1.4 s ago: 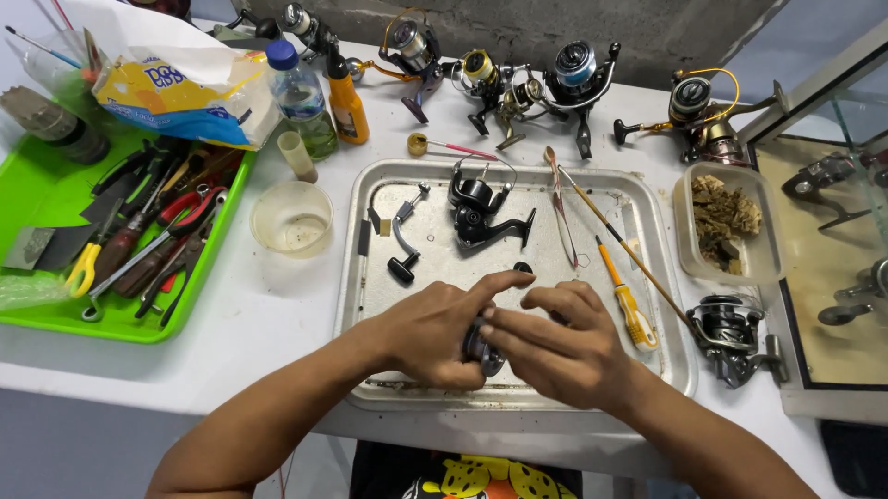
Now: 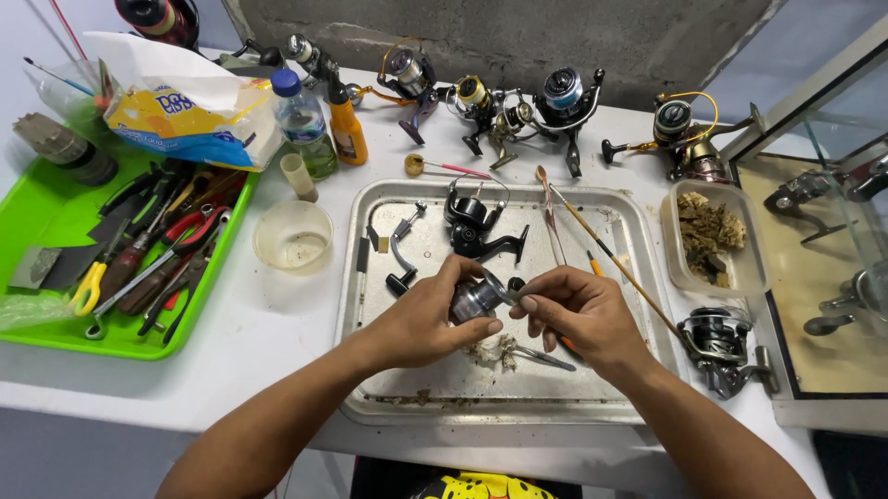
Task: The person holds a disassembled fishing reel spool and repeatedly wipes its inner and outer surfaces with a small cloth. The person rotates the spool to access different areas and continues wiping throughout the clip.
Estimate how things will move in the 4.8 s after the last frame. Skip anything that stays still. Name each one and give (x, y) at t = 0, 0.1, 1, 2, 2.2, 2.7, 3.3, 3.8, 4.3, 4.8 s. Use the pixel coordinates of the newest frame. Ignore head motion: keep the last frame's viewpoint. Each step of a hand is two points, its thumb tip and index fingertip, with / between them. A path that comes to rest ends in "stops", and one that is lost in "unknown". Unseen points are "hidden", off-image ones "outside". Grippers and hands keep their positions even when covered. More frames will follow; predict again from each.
silver fishing reel spool: (475, 301) (476, 298) (484, 327) (487, 321) (488, 325) (491, 322) (487, 316) (487, 317) (488, 323) (488, 326)
small gray cloth: (508, 297) (512, 297) (498, 304) (511, 320) (513, 325) (517, 335) (512, 327) stops
left hand: (494, 331)/(478, 282) (502, 333)/(476, 286) (506, 345)/(479, 314) (494, 325)/(500, 300) (505, 349)/(505, 303) (506, 356)/(501, 314) (500, 348)/(499, 302) (501, 344)/(503, 314) (504, 357)/(509, 319) (500, 359)/(510, 311)
right hand: (525, 305)/(521, 293) (526, 304)/(524, 295) (506, 305)/(499, 313) (512, 330)/(508, 321) (515, 343)/(512, 331) (517, 349)/(515, 340) (513, 348)/(510, 338) (515, 328)/(515, 341) stops

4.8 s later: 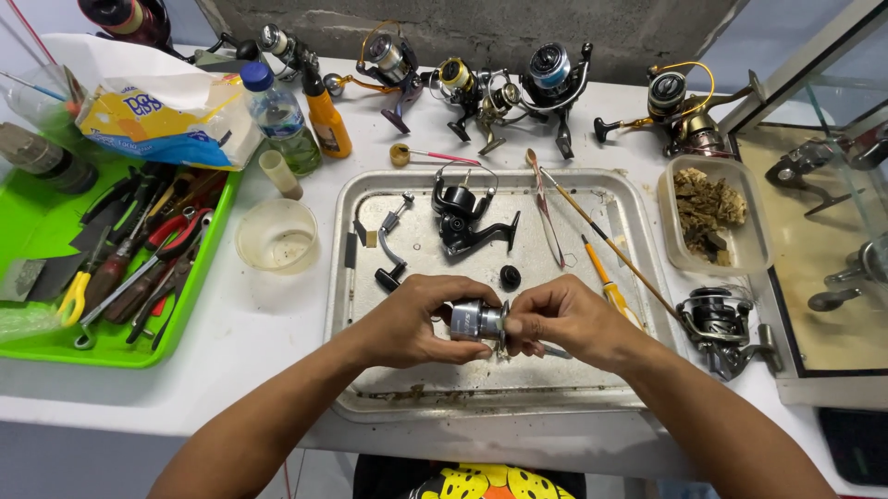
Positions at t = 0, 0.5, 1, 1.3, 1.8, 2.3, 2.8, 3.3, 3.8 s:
left hand: (489, 354)/(499, 303) (490, 342)/(497, 301) (491, 325)/(498, 314) (484, 317)/(496, 322) (487, 320)/(496, 326) (487, 324)/(498, 334) (486, 329)/(495, 336) (483, 328)/(497, 343) (496, 346)/(504, 350)
right hand: (503, 326)/(506, 339) (506, 339)/(506, 334) (507, 307)/(501, 332) (501, 330)/(498, 339) (508, 315)/(498, 337) (501, 339)/(501, 341) (507, 321)/(499, 343) (505, 331)/(499, 348) (506, 335)/(491, 344)

